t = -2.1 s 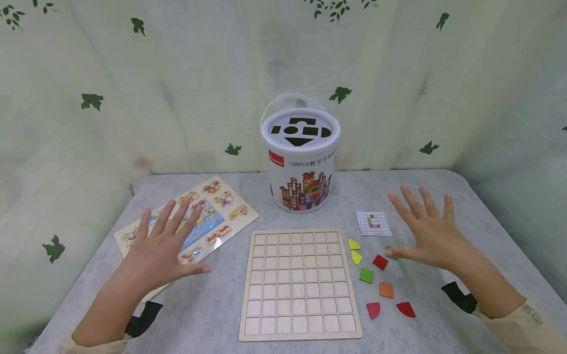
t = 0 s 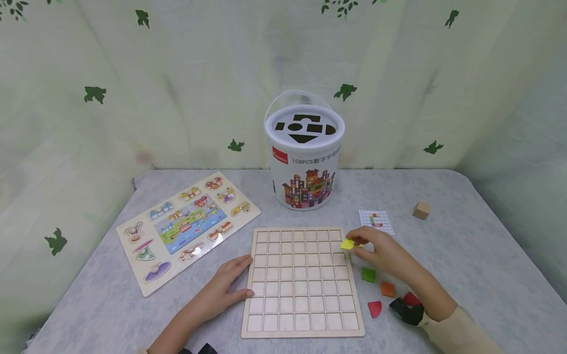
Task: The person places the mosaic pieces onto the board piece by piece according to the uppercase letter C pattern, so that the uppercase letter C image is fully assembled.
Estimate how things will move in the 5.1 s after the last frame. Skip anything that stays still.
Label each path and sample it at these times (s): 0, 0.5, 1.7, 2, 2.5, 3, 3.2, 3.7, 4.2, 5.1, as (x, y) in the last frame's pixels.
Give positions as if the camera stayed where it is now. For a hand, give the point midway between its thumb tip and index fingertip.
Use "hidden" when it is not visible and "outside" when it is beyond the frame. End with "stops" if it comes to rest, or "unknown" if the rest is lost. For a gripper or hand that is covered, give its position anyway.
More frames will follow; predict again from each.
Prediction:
yellow quarter-circle tile: (347, 245) (293, 234) (289, 249) stops
red square tile: (382, 261) (382, 261) (382, 261) (382, 261) (382, 261) (381, 261) (380, 263) (373, 256) (334, 237) (305, 245)
right hand: (339, 245) (286, 235) (281, 245) (299, 238) (356, 250) (366, 258) (368, 262) (362, 259) (324, 237) (295, 245)

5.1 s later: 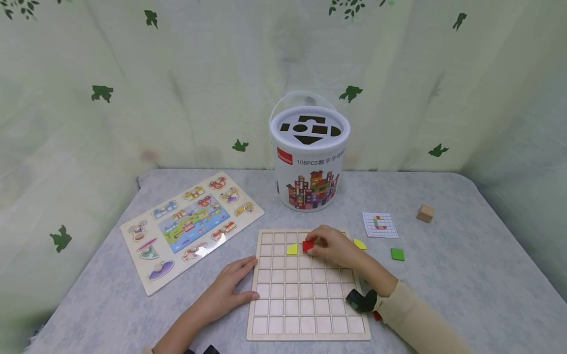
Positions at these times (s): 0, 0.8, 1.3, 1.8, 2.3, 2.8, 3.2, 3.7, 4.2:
yellow quarter-circle tile: (360, 245) (360, 245) (360, 245) (359, 245) (359, 244) (335, 230) (320, 234) (317, 247) (315, 249)
right hand: (298, 246) (297, 250) (321, 239) (347, 243) (346, 245) (322, 230) (308, 235) (305, 247) (305, 248)

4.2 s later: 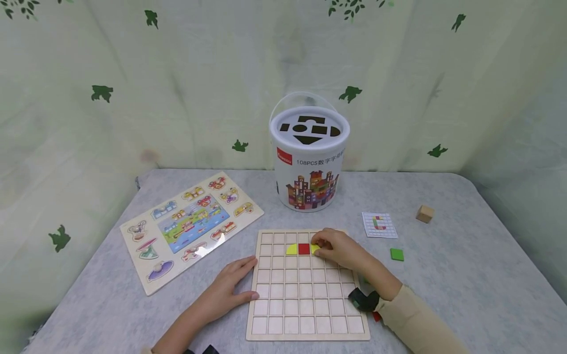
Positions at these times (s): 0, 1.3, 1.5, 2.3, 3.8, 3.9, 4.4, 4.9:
green square tile: hidden (371, 277) (371, 277) (332, 252) (293, 261) stops
right hand: (304, 248) (356, 276) (359, 279) (322, 252) (284, 261) (283, 261) (284, 260) (332, 249)

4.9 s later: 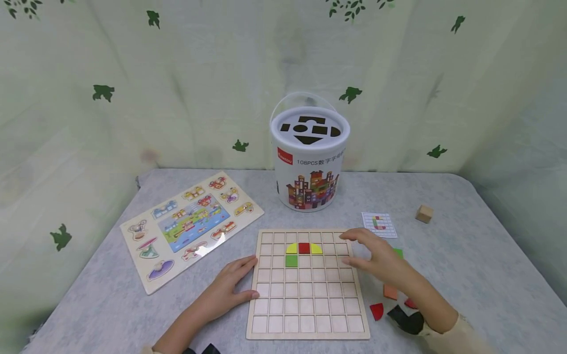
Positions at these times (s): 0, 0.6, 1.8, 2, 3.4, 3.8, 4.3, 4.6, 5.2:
green square tile: (399, 253) (396, 253) (348, 238) (328, 238) (292, 274) stops
right hand: (332, 248) (381, 252) (338, 240) (318, 242) (285, 274) (283, 276) (300, 263) (336, 275) (364, 312)

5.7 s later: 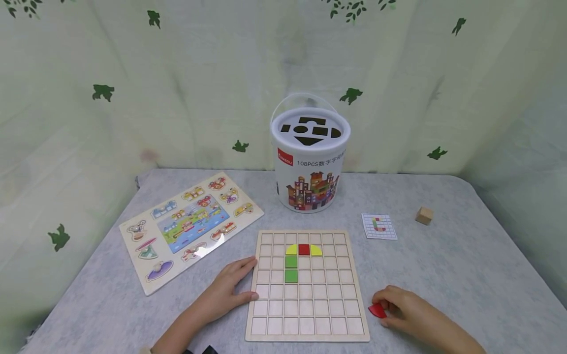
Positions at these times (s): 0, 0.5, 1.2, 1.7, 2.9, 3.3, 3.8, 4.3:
red quarter-circle tile: (377, 310) (370, 306) (305, 296) (293, 290) stops
right hand: (365, 314) (361, 308) (296, 299) (283, 293) (321, 278) (366, 278) (384, 293) (377, 289)

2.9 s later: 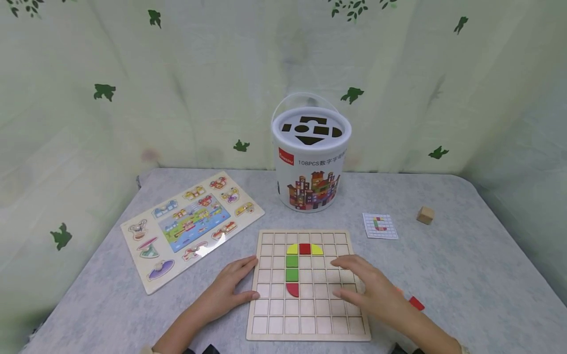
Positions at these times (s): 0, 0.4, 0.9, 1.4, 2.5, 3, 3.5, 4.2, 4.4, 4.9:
orange square tile: (395, 292) (395, 292) (394, 292) (389, 288) (310, 291) stops
right hand: (322, 278) (367, 278) (384, 292) (378, 289) (300, 291) (296, 291) (309, 282) (396, 296) (402, 304) (399, 302)

